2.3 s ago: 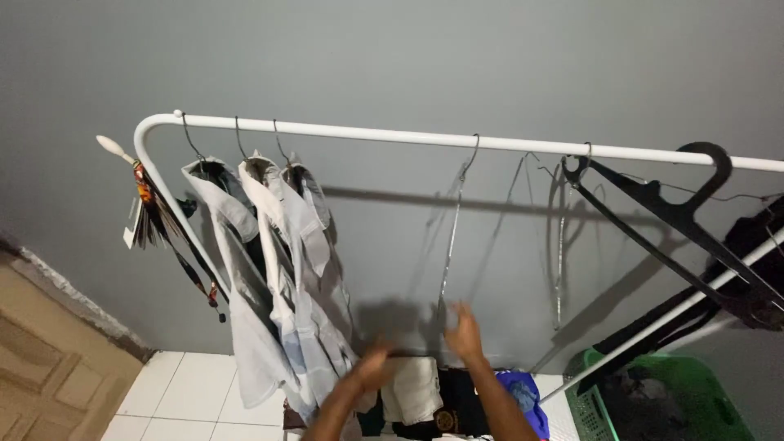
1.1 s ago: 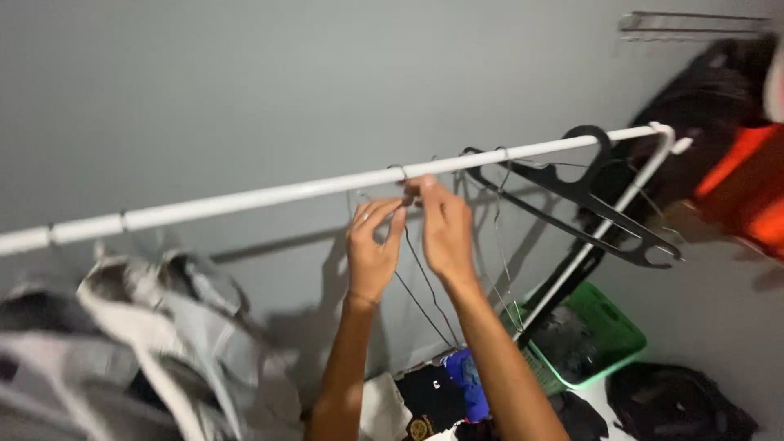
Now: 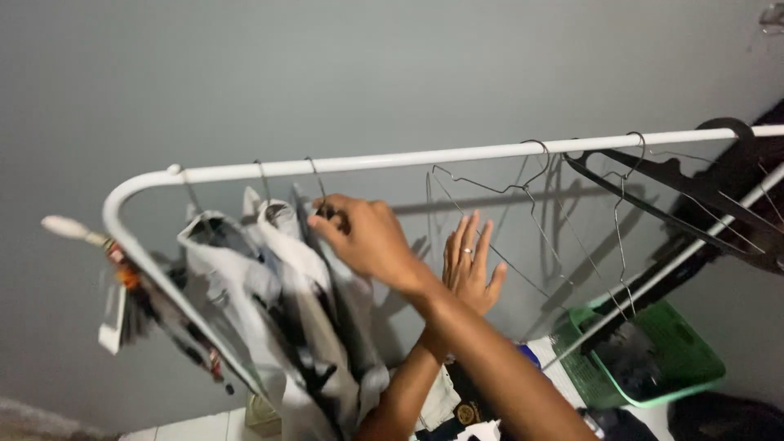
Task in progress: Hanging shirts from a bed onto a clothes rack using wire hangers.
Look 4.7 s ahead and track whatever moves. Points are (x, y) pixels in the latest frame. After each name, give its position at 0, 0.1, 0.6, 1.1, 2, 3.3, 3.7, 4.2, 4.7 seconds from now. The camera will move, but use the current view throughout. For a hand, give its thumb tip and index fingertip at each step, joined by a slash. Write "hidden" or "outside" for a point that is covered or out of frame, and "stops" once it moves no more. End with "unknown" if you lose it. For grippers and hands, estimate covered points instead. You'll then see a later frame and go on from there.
blue-grey shirt on hanger: (349, 306) (348, 309) (362, 335) (376, 362) (368, 363) (375, 356) (378, 356) (381, 367) (371, 372)
white and blue shirt on hanger: (306, 306) (306, 306) (306, 306) (306, 306) (306, 306) (306, 306) (306, 306) (317, 340) (278, 378)
light grey short-sleeved shirt on hanger: (251, 312) (251, 312) (251, 312) (251, 312) (251, 312) (253, 388) (200, 394) (236, 386) (236, 386)
left hand: (500, 265)/(484, 221) (488, 286)/(480, 245) (423, 361)/(426, 333) (404, 375)/(402, 345) (391, 380)/(403, 342) outside/(202, 406) outside (375, 400)/(339, 380) outside/(205, 426)
right hand: (313, 221)/(318, 203) (314, 227)/(318, 206) (322, 243)/(316, 215) (323, 255)/(321, 216) (328, 262)/(323, 219) (352, 295)/(350, 242) (351, 294)/(354, 244) (347, 301)/(352, 251) (344, 305)/(352, 250)

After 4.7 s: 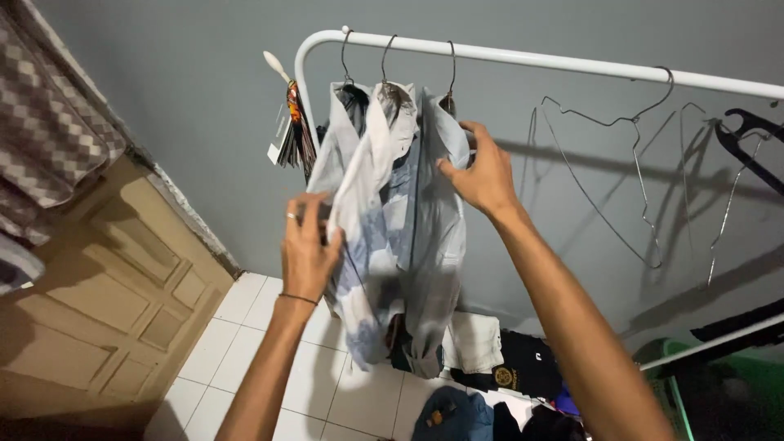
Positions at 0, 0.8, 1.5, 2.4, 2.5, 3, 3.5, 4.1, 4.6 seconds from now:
blue-grey shirt on hanger: (441, 233) (438, 241) (435, 238) (478, 230) (478, 230) hidden hidden hidden hidden
white and blue shirt on hanger: (370, 227) (395, 225) (401, 227) hidden hidden hidden hidden hidden hidden
left hand: (335, 229)/(327, 197) (363, 264)/(362, 228) (381, 280)/(369, 246) (549, 358)/(572, 354) (571, 381)/(591, 376) outside outside outside unknown
right hand: (440, 165)/(461, 127) (428, 176)/(460, 124) (421, 180)/(455, 129) (607, 347)/(618, 336) (658, 406)/(670, 398) outside outside unknown

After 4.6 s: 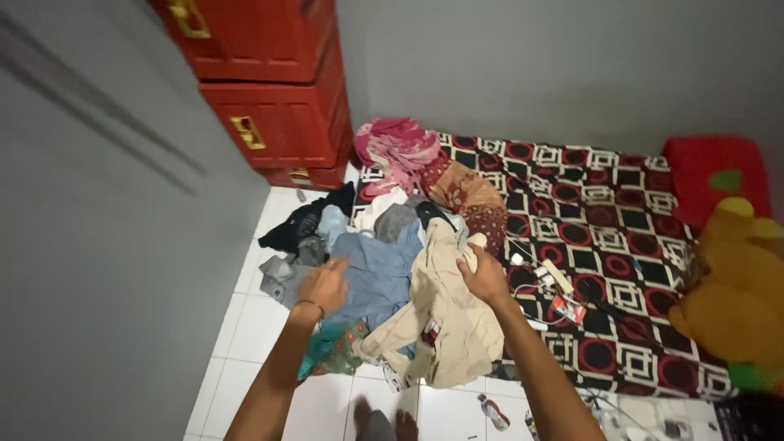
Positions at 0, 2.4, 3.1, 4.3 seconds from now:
beige long-sleeved shirt: (447, 306) (448, 283) (448, 197) (460, 270)
left hand: (346, 283)/(348, 259) (443, 301)/(436, 283) (433, 172)/(460, 150) (450, 179)/(472, 148)
right hand: (459, 260)/(469, 242) (448, 281)/(446, 267) (457, 218)/(491, 168) (452, 285)/(491, 250)

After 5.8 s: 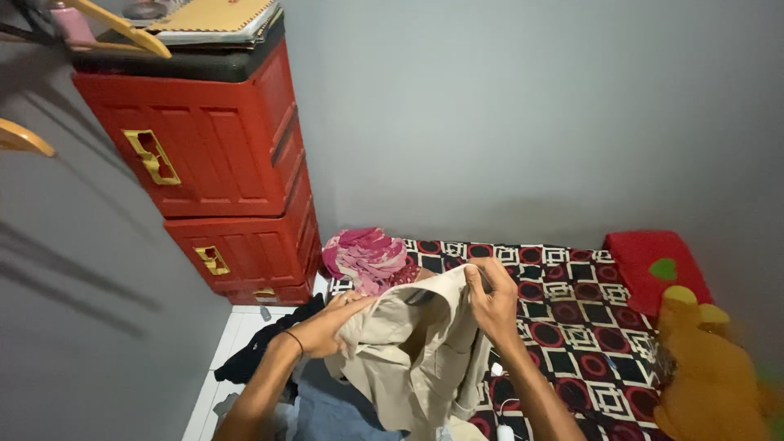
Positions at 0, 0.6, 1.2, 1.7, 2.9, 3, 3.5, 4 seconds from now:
beige long-sleeved shirt: (410, 355) (391, 369) (395, 365) (389, 360) (389, 359) (392, 361) (398, 359) (381, 362)
left hand: (343, 350)/(379, 297) (343, 337)/(384, 335) (356, 322)/(355, 305) (367, 329)/(372, 301) (368, 355)/(360, 294) (362, 368)/(359, 312) (355, 348)/(357, 338) (341, 333)/(336, 318)
right hand: (468, 266)/(470, 267) (474, 314)/(426, 312) (426, 318)/(424, 309) (420, 318)/(408, 302) (395, 316)/(396, 307) (399, 318)/(397, 308) (414, 321)/(414, 312) (435, 321)/(440, 314)

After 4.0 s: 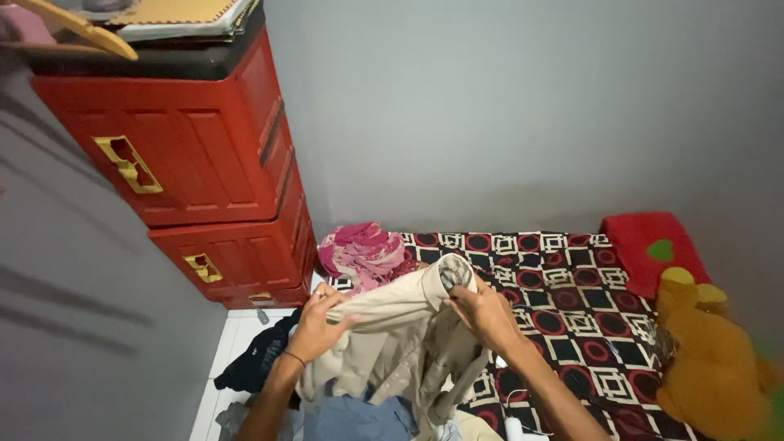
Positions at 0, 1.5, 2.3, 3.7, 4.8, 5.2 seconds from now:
beige long-sleeved shirt: (394, 343) (444, 319) (421, 304) (388, 372) (374, 328) (346, 308)
left hand: (354, 315)/(348, 299) (340, 342)/(339, 339) (242, 274)/(239, 274) (403, 323)/(393, 297) (382, 263)/(372, 259) (328, 229)/(316, 233)
right hand: (449, 303)/(454, 296) (508, 242)/(510, 224) (504, 250)/(508, 245) (405, 315)/(404, 275) (418, 360)/(418, 348) (438, 387)/(443, 375)

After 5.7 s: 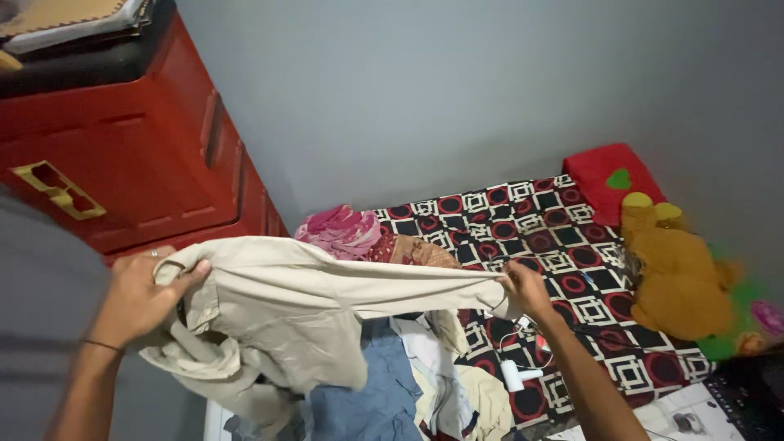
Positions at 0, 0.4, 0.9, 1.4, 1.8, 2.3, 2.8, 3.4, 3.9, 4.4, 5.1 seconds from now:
beige long-sleeved shirt: (282, 318) (280, 314) (304, 301) (305, 305) (306, 288) (311, 256) (342, 258) (371, 249) (363, 248) (377, 247) (431, 293)
left hand: (203, 266)/(193, 266) (204, 260)/(192, 259) (284, 258)/(265, 260) (331, 272)/(319, 271) (325, 265)/(322, 268) (320, 235)/(323, 221) (352, 217)/(362, 205) (371, 219)/(387, 210) (376, 207)/(398, 204) (389, 209)/(403, 207) (449, 264)/(476, 266)
right hand: (494, 282)/(501, 280) (506, 273)/(511, 267) (460, 276)/(463, 268) (328, 266)/(328, 242) (321, 258)/(320, 234) (333, 234)/(337, 223) (374, 212)/(378, 199) (424, 213)/(426, 203) (409, 258)/(414, 237) (415, 254)/(425, 243) (481, 327)/(494, 328)

